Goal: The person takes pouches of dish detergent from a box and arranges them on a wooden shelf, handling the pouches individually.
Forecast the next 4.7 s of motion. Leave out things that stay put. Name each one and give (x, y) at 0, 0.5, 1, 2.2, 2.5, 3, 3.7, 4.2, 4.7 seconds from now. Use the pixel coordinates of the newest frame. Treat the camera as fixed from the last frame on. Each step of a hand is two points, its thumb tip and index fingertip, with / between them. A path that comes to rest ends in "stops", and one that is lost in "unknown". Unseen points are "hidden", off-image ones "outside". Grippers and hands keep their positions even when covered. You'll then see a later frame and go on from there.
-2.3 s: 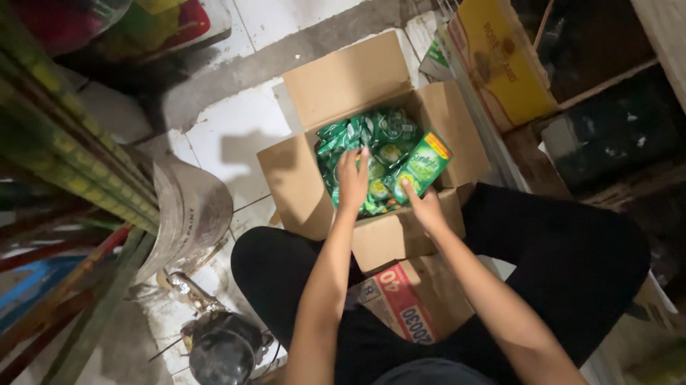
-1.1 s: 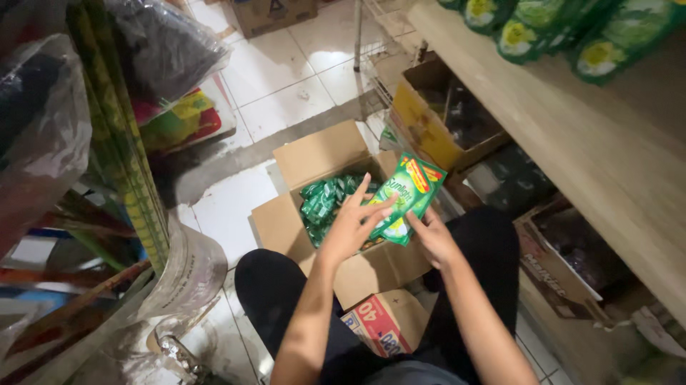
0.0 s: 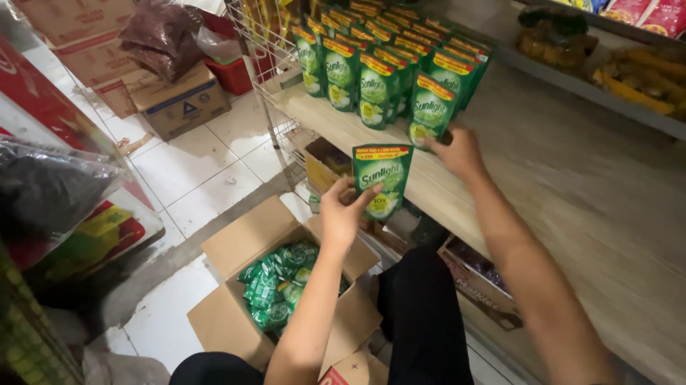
green Sunlight detergent pouch: (431, 112) (431, 105) (433, 108) (432, 95) stops
green Sunlight detergent pouch: (381, 182) (394, 191) (393, 196) (425, 106) (415, 108) (416, 109) hidden hidden hidden
left hand: (376, 189)/(368, 183) (389, 198)/(383, 193) (389, 202)/(381, 197) (389, 125)/(380, 107) (402, 141)/(393, 113) (404, 149)/(393, 116) (311, 206)/(300, 187) (270, 283)/(264, 273) (312, 305)/(292, 301)
right hand: (419, 140)/(429, 126) (421, 137)/(434, 132) (422, 138)/(440, 137) (427, 118)/(425, 127) (422, 123)/(425, 127) (426, 115)/(431, 132) (404, 156)/(410, 132) (298, 288)/(292, 268) (326, 301)/(317, 288)

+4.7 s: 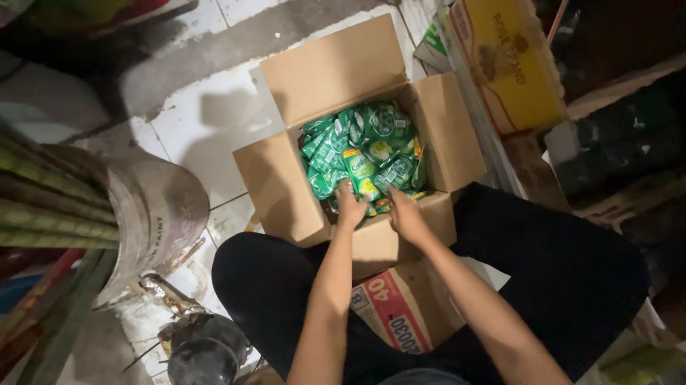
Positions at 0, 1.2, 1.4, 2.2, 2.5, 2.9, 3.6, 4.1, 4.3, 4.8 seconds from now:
green Sunlight detergent pouch: (361, 173) (480, 198) (564, 170) outside outside outside outside outside outside outside
left hand: (369, 194)/(348, 178) (485, 276)/(487, 247) (587, 263)/(589, 230) outside outside outside outside outside outside (352, 191)/(343, 171)
right hand: (393, 205)/(390, 186) (545, 278)/(529, 257) (650, 274)/(625, 253) outside outside outside outside outside outside (406, 211)/(407, 192)

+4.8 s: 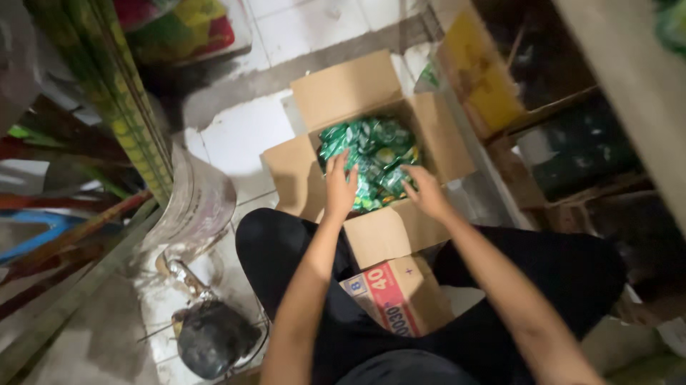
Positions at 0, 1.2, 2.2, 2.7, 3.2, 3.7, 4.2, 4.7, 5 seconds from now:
green Sunlight detergent pouch: hidden (345, 155) (330, 151) (370, 171) (395, 193) (486, 180) outside outside outside
green Sunlight detergent pouch: hidden hidden (381, 173) (416, 184) (433, 236) (550, 273) outside outside outside
left hand: (357, 166)/(349, 149) (343, 156)/(344, 154) (334, 155)/(327, 153) (370, 177)/(361, 165) (410, 215)/(401, 190) (500, 215)/(486, 182) outside/(676, 101) outside outside
right hand: (402, 181)/(401, 165) (367, 176)/(370, 164) (389, 181)/(391, 173) (425, 202)/(421, 179) (445, 234)/(450, 227) (526, 241)/(524, 225) outside outside outside

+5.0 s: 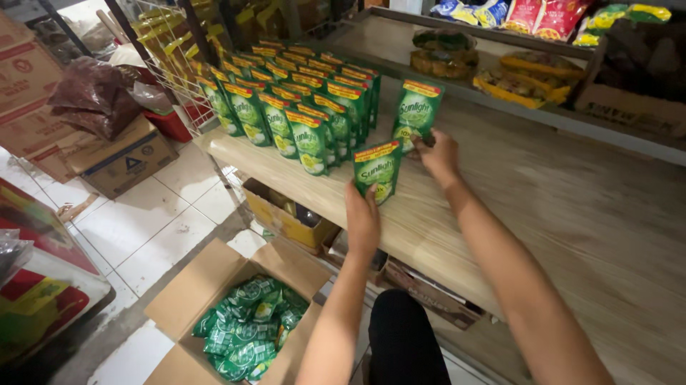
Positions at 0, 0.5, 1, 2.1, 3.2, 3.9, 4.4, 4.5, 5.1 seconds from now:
green Sunlight detergent pouch: (377, 172) (378, 171) (379, 171) (372, 156) (395, 121) (394, 113) (390, 120) (390, 120) hidden
green Sunlight detergent pouch: (416, 115) (400, 109) (400, 106) (398, 95) (398, 95) (398, 95) hidden hidden hidden
left hand: (372, 188)/(362, 178) (375, 188)/(365, 182) (378, 187)/(368, 183) (367, 180)/(353, 161) (388, 159)/(379, 132) (391, 169)/(384, 135) (372, 183)/(370, 152) (349, 222)/(343, 192) outside/(240, 373)
right hand: (411, 137)/(417, 137) (405, 127)/(409, 127) (409, 125)/(409, 124) (390, 170)/(388, 170) (410, 160)/(418, 142) (400, 169)/(410, 139) (395, 148)/(392, 140) (384, 151)/(379, 143) (290, 349)/(280, 337)

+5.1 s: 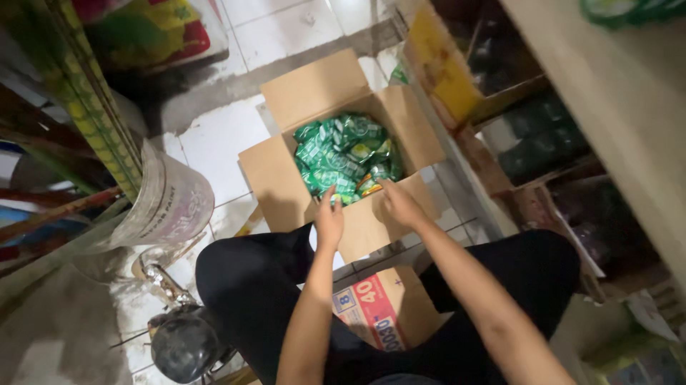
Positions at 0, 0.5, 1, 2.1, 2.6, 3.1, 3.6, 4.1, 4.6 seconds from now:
green Sunlight detergent pouch: hidden hidden hidden (336, 168) (312, 171) (327, 177) (331, 179) (370, 177) (410, 193)
green Sunlight detergent pouch: hidden hidden hidden hidden hidden hidden (358, 169) (425, 185) (458, 235)
left hand: (338, 203)/(333, 187) (345, 194)/(343, 177) (338, 185)/(332, 164) (331, 166)/(333, 168) (305, 167)/(309, 167) (318, 174)/(324, 174) (322, 178)/(329, 177) (356, 172)/(363, 169) (421, 197)/(429, 191)
right hand: (383, 195)/(379, 179) (376, 199)/(377, 195) (358, 195)/(360, 179) (376, 180)/(366, 167) (377, 188)/(375, 181) (365, 178)/(361, 164) (374, 185)/(372, 177) (432, 205)/(428, 194) (453, 250)/(459, 225)

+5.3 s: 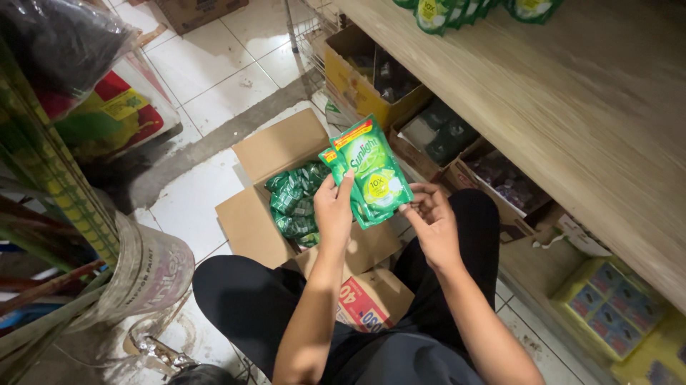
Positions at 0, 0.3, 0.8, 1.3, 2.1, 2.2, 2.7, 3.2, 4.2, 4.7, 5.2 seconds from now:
green Sunlight detergent pouch: (339, 176) (345, 161) (402, 128) (442, 116) (465, 112) (462, 98) outside outside outside hidden hidden
green Sunlight detergent pouch: (372, 171) (385, 157) (493, 97) outside outside outside outside outside hidden hidden hidden
left hand: (349, 173)/(354, 167) (358, 163)/(361, 155) (398, 129)/(393, 127) (430, 115)/(423, 106) (454, 110)/(451, 104) (451, 92)/(449, 86) outside (521, 12)/outside (495, 42)/(488, 16) (292, 186)/(285, 176) (311, 202)/(306, 195)
right hand: (402, 207)/(409, 187) (407, 213)/(410, 184) (477, 127)/(471, 127) outside (528, 15)/outside outside (537, 7)/(525, 12) (526, 12)/outside outside (358, 169)/(347, 158) (345, 193)/(337, 184)

